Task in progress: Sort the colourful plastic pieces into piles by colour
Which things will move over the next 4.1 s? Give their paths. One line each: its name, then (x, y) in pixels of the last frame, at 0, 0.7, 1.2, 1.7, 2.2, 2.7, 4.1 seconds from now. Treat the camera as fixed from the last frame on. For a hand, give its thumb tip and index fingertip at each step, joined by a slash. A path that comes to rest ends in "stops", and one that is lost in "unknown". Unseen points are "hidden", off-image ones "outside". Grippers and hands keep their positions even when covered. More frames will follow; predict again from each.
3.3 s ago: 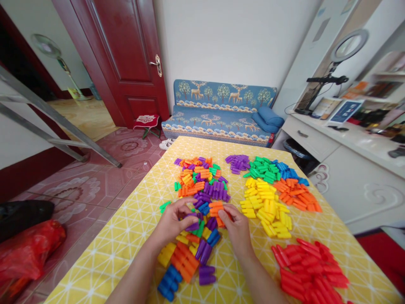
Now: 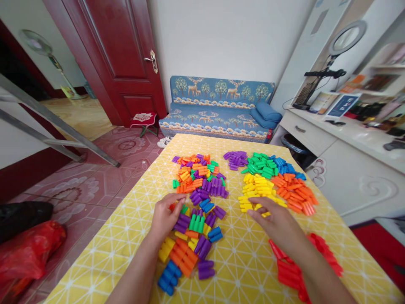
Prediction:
orange plastic block: (173, 206) (172, 200) (201, 217) (214, 209) (295, 180) hidden hidden
left hand: (184, 201)/(186, 198) (171, 203)/(176, 195) (194, 215)/(200, 215) (199, 218)/(202, 209) (200, 217)/(203, 212) (200, 218)/(203, 212) (188, 203)/(192, 196)
right hand: (252, 210)/(250, 202) (209, 219)/(206, 202) (205, 222)/(203, 208) (215, 212)/(218, 205) (304, 179)/(304, 175) (276, 188)/(273, 183) (200, 205)/(194, 195)

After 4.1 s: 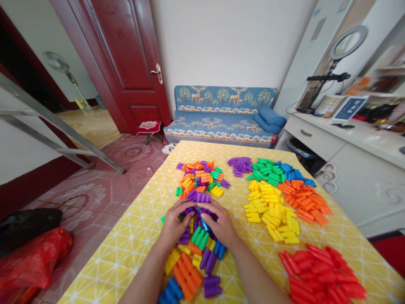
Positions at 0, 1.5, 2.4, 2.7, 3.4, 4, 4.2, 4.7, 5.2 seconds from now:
purple plastic block: (203, 198) (217, 203) (229, 164) (230, 165) (230, 165) hidden hidden hidden hidden
purple plastic block: (191, 198) (196, 196) (196, 198) (195, 199) (197, 199) (200, 197) (200, 197) hidden hidden
purple plastic block: hidden hidden hidden hidden (210, 195) (218, 199) (224, 192) (236, 175) (238, 172)
left hand: (192, 211)/(196, 204) (203, 200)/(203, 191) (202, 202)/(202, 192) (203, 205)/(202, 192) (203, 205)/(204, 192) (203, 203)/(207, 189) stops
right hand: (204, 214)/(198, 204) (218, 203)/(219, 199) (231, 164)/(230, 159) (214, 177)/(214, 174) (212, 200)/(214, 196) (209, 200)/(216, 192) (220, 191)/(222, 185) (236, 178)/(238, 172) (229, 181)/(230, 176)

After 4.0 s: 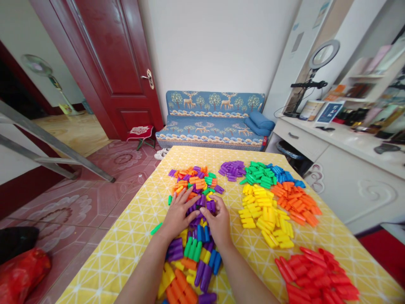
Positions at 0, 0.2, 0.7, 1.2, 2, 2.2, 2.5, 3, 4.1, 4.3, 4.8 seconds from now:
purple plastic block: (211, 206) (218, 198) (229, 180) (231, 177) hidden hidden hidden hidden hidden hidden hidden
small purple plastic block: (219, 189) (219, 189) (219, 189) (219, 189) (224, 181) (223, 174) (222, 173) (223, 176) hidden hidden hidden
yellow plastic block: (209, 196) (209, 196) (209, 196) (209, 196) (209, 196) (209, 196) (209, 196) (210, 197) (235, 197) (233, 198) (240, 199)
right hand: (203, 209)/(209, 199) (214, 198)/(216, 192) (230, 183)/(231, 176) (223, 186)/(223, 181) (224, 183)/(225, 179) (225, 177)/(225, 173) (223, 177)/(223, 175) (215, 197)/(212, 191) (238, 195)/(237, 192) (234, 198)/(231, 195) (215, 196)/(210, 189)

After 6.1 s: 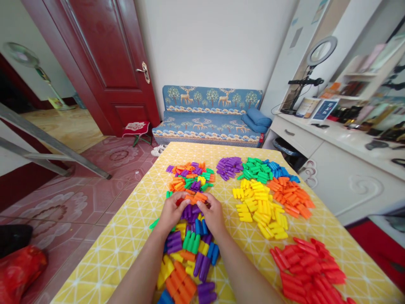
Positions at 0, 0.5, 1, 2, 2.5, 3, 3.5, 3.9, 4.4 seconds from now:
orange plastic blocks: (197, 198) (193, 203) (199, 199) (286, 181) stops
left hand: (190, 200)/(191, 198) (188, 198)/(192, 193) (190, 199)/(195, 197) (190, 200)/(194, 199) (189, 200)/(193, 199) (190, 200)/(194, 200) (189, 199)/(193, 198) (181, 190)/(184, 188) (175, 192)/(186, 180)
right hand: (198, 202)/(198, 197) (193, 209)/(192, 203) (198, 204)/(198, 198) (288, 183)/(291, 183) (286, 184)/(288, 183) (273, 176)/(273, 173) (204, 203)/(204, 195) (206, 201)/(204, 200) (207, 201)/(204, 202)

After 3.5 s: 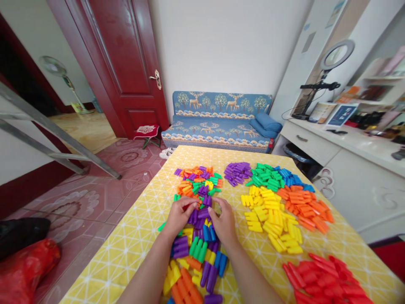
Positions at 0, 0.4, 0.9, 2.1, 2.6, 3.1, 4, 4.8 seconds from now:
bunch of orange plastic blocks: hidden hidden (188, 189) (203, 209) (205, 210) (205, 208) (191, 202) (192, 202)
left hand: (197, 203)/(200, 203) (189, 193)/(192, 192) (183, 196)/(193, 183) (200, 211)/(205, 196) (201, 205)/(208, 200) (201, 204)/(208, 199) (192, 201)/(198, 199) (193, 202)/(198, 200)
right hand: (212, 208)/(212, 200) (214, 207)/(212, 205) (215, 206)/(211, 207) (204, 214)/(207, 197) (205, 215)/(206, 206) (208, 212)/(207, 199) (223, 188)/(223, 183) (217, 183)/(217, 180)

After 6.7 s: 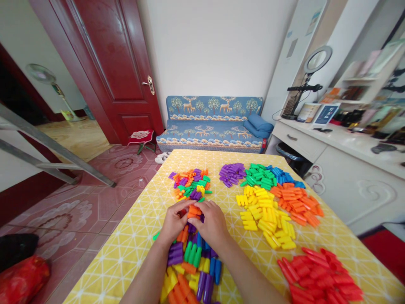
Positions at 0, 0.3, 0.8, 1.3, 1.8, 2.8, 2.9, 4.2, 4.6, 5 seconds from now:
bunch of orange plastic blocks: (194, 212) (229, 184) (305, 196) (301, 198) (301, 198) hidden hidden hidden hidden hidden
single orange plastic peg: hidden (210, 218) (210, 218) (210, 218) (214, 218) (306, 203) hidden hidden hidden hidden
purple plastic block: hidden hidden hidden hidden hidden (195, 218) (195, 218) (190, 208) (186, 201) (189, 204)
left hand: (194, 212)/(196, 203) (195, 212)/(196, 205) (194, 211)/(196, 206) (194, 211)/(196, 206) (194, 210)/(196, 206) (194, 209)/(196, 206) (194, 209)/(196, 206) (194, 210)/(195, 203) (188, 205)/(187, 194) (191, 207)/(191, 198)
right hand: (190, 219)/(191, 207) (225, 189)/(225, 180) (299, 199)/(302, 195) (234, 210)/(227, 203) (216, 225)/(212, 213) (301, 205)/(299, 200) (288, 202)/(286, 197) (206, 218)/(203, 210) (210, 214)/(208, 205) (204, 222)/(199, 206)

